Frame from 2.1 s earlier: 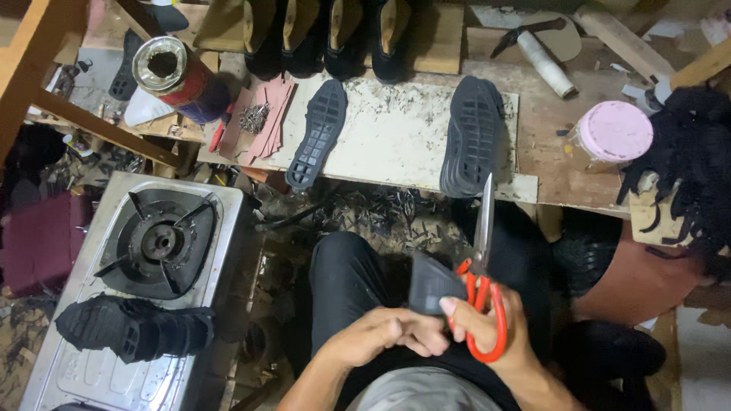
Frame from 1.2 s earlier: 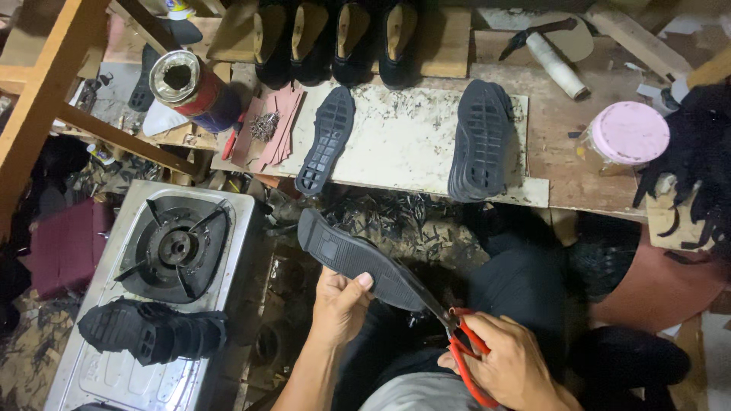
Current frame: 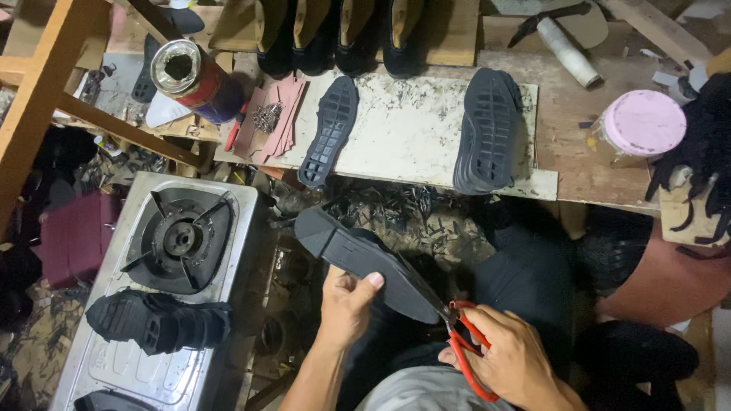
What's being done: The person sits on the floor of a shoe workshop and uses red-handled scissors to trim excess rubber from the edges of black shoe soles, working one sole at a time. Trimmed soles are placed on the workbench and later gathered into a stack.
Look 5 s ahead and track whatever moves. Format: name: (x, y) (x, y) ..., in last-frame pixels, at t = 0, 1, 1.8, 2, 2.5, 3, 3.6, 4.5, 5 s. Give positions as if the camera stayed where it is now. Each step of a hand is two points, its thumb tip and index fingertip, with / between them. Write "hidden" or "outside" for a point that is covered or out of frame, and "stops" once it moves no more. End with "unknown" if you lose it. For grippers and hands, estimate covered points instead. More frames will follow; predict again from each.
red-handled scissors: (449, 316) (450, 323) (448, 332) (448, 332) (451, 331) (442, 313) (448, 322) (435, 305) (466, 337)
black rubber shoe sole: (369, 264) (379, 278) (377, 286) (377, 286) (384, 285) (406, 308) (380, 269) (410, 305) (387, 302)
left hand: (378, 279)/(369, 252) (391, 299)/(389, 268) (376, 281)/(371, 259) (376, 283)/(371, 262) (371, 273)/(372, 246) (397, 287)/(399, 265) (360, 260)/(372, 243) (391, 284)/(396, 267) (375, 302)/(388, 282)
right hand: (440, 356)/(455, 308) (442, 363)/(457, 324) (445, 369)/(451, 323) (444, 367)/(450, 325) (445, 359)/(453, 341) (437, 335)/(446, 311) (443, 357)/(456, 335) (421, 337)/(438, 302) (456, 383)/(472, 343)

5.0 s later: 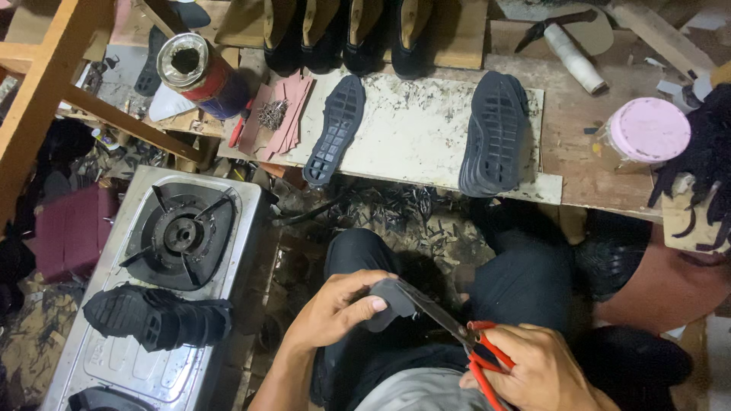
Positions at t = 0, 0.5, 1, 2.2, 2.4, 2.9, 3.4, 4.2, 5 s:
red-handled scissors: (468, 339) (476, 341) (470, 333) (460, 300) (469, 310) (451, 323) (474, 316) (480, 331) (476, 327)
black rubber shoe sole: (391, 303) (393, 301) (400, 306) (403, 316) (390, 302) (387, 290) (382, 280) (496, 128) (502, 124)
left hand: (379, 302)/(391, 282) (381, 304)/(392, 283) (393, 311)/(406, 288) (379, 272)/(417, 283) (363, 260)/(405, 272) (342, 249)/(387, 250) (351, 249)/(374, 236) (514, 165)/(480, 148) (367, 140)/(348, 122)
right hand: (458, 384)/(474, 345) (475, 385)/(487, 352) (469, 378)/(477, 333) (456, 336)/(468, 316) (464, 331)/(473, 315) (448, 362)/(467, 316) (468, 338)/(481, 314) (468, 341)/(489, 316) (464, 342)/(482, 323)

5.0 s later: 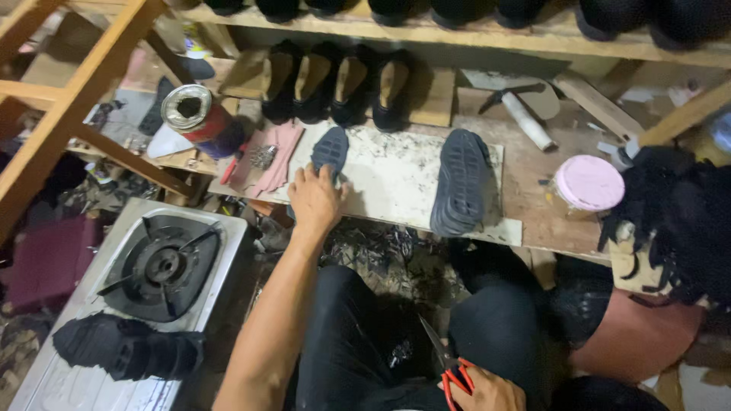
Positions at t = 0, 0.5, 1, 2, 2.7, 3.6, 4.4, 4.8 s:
red-handled scissors: (448, 365) (452, 360) (463, 344) (430, 349) (426, 346) (429, 347) (438, 357) (446, 366)
black rubber shoe sole: (324, 166) (355, 207) (388, 268) (382, 315) (381, 326) (365, 323) (360, 335) (353, 334)
left hand: (347, 183)/(330, 167) (336, 225)/(344, 213) (379, 274)/(382, 258) (371, 314)/(375, 287) (373, 323)/(380, 300) (356, 320)/(364, 307) (355, 331)/(365, 327) (350, 336)/(360, 328)
right hand: (435, 381)/(455, 362) (437, 373)/(452, 348) (448, 356)/(455, 345) (414, 379)/(437, 352) (411, 382)/(429, 340) (425, 374)/(432, 342) (439, 401)/(443, 348) outside/(451, 361)

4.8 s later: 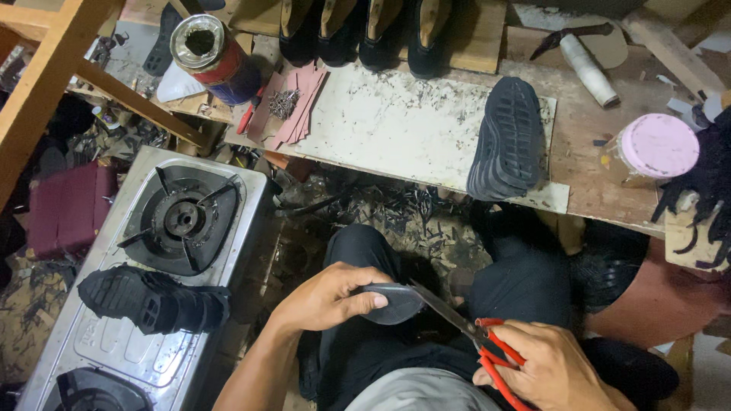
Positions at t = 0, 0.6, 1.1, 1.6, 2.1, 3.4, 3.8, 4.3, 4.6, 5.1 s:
red-handled scissors: (477, 335) (483, 339) (495, 281) (466, 313) (455, 328) (458, 330) (453, 325) (445, 330) stops
black rubber shoe sole: (391, 303) (387, 308) (455, 290) (365, 248) (369, 256) (375, 274) (368, 270) (380, 284) (383, 288) (385, 295)
left hand: (384, 303)/(394, 295) (381, 311)/(391, 300) (414, 334)/(436, 336) (380, 267)/(372, 238) (372, 272)/(360, 240) (379, 300)/(377, 263) (379, 288)/(375, 256) (388, 302)/(387, 268) (391, 306)/(390, 272) (378, 279)/(376, 259)
right hand: (481, 382)/(483, 329) (489, 390)/(493, 363) (466, 307)/(470, 295) (452, 344)/(470, 319) (446, 365)/(457, 313) (452, 369)/(460, 333) (451, 361)/(457, 316) (438, 367)/(448, 325) (438, 367)/(450, 336) (439, 363)/(452, 341)

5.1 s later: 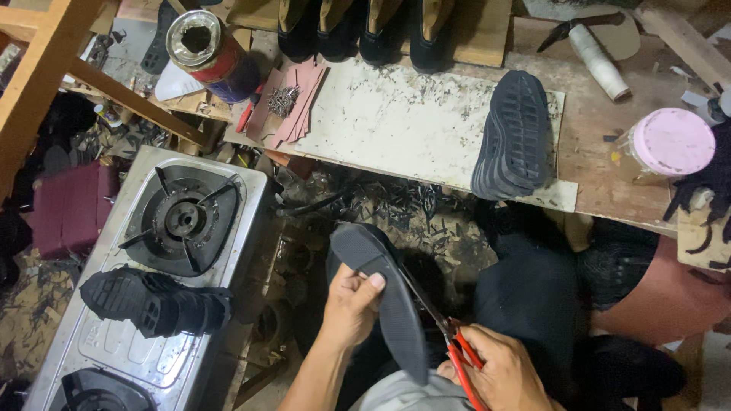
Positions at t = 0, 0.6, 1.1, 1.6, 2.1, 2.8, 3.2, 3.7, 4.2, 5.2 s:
red-handled scissors: (449, 333) (448, 339) (445, 320) (454, 309) (442, 328) (438, 312) (451, 325) (454, 321) (471, 343) (442, 310)
black rubber shoe sole: (388, 297) (388, 306) (409, 319) (400, 289) (391, 285) (407, 300) (395, 297) (397, 307) (392, 312) (399, 307)
left hand: (380, 281)/(379, 260) (381, 282)/(381, 259) (407, 304)/(410, 286) (378, 268)/(386, 252) (370, 271)/(378, 257) (387, 287)/(395, 271) (385, 292)/(391, 276) (387, 308)/(398, 290) (386, 324)/(395, 300) (370, 273)/(408, 281)
right hand: (443, 366)/(456, 343) (439, 370)/(453, 354) (441, 341)/(451, 329) (443, 343)/(459, 305) (439, 367)/(451, 336) (421, 347)/(444, 304) (441, 366)/(460, 330) (451, 369)/(464, 316) (468, 391)/(485, 361) (428, 340)/(452, 313)

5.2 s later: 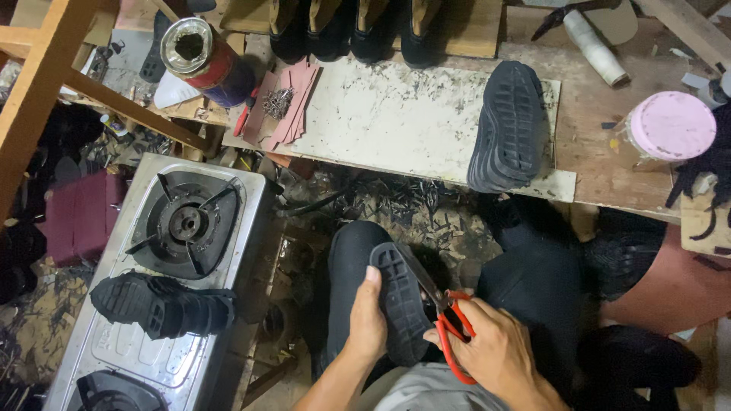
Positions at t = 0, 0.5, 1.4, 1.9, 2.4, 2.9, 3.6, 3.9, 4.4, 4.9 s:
red-handled scissors: (442, 305) (456, 306) (471, 307) (462, 298) (448, 307) (456, 336) (455, 338) (461, 339) (454, 335) (453, 339)
black rubber shoe sole: (400, 303) (394, 318) (383, 298) (413, 282) (419, 313) (368, 265) (376, 268) (380, 268) (397, 282) (397, 281)
left hand: (369, 270)/(408, 276) (381, 273)/(415, 298) (355, 250)/(392, 259) (395, 288)/(408, 261) (404, 308)/(418, 297) (377, 287)/(373, 262) (383, 289)/(380, 262) (384, 287)/(381, 258) (400, 296)/(399, 270) (403, 299)/(401, 270)
right hand: (428, 335)/(452, 307) (450, 335)/(468, 302) (466, 334)/(477, 318) (467, 324)/(445, 322) (435, 348)/(440, 339) (456, 378)/(465, 347) (456, 365)/(455, 334) (459, 360)/(453, 338) (449, 365)/(458, 347) (437, 360)/(436, 339)

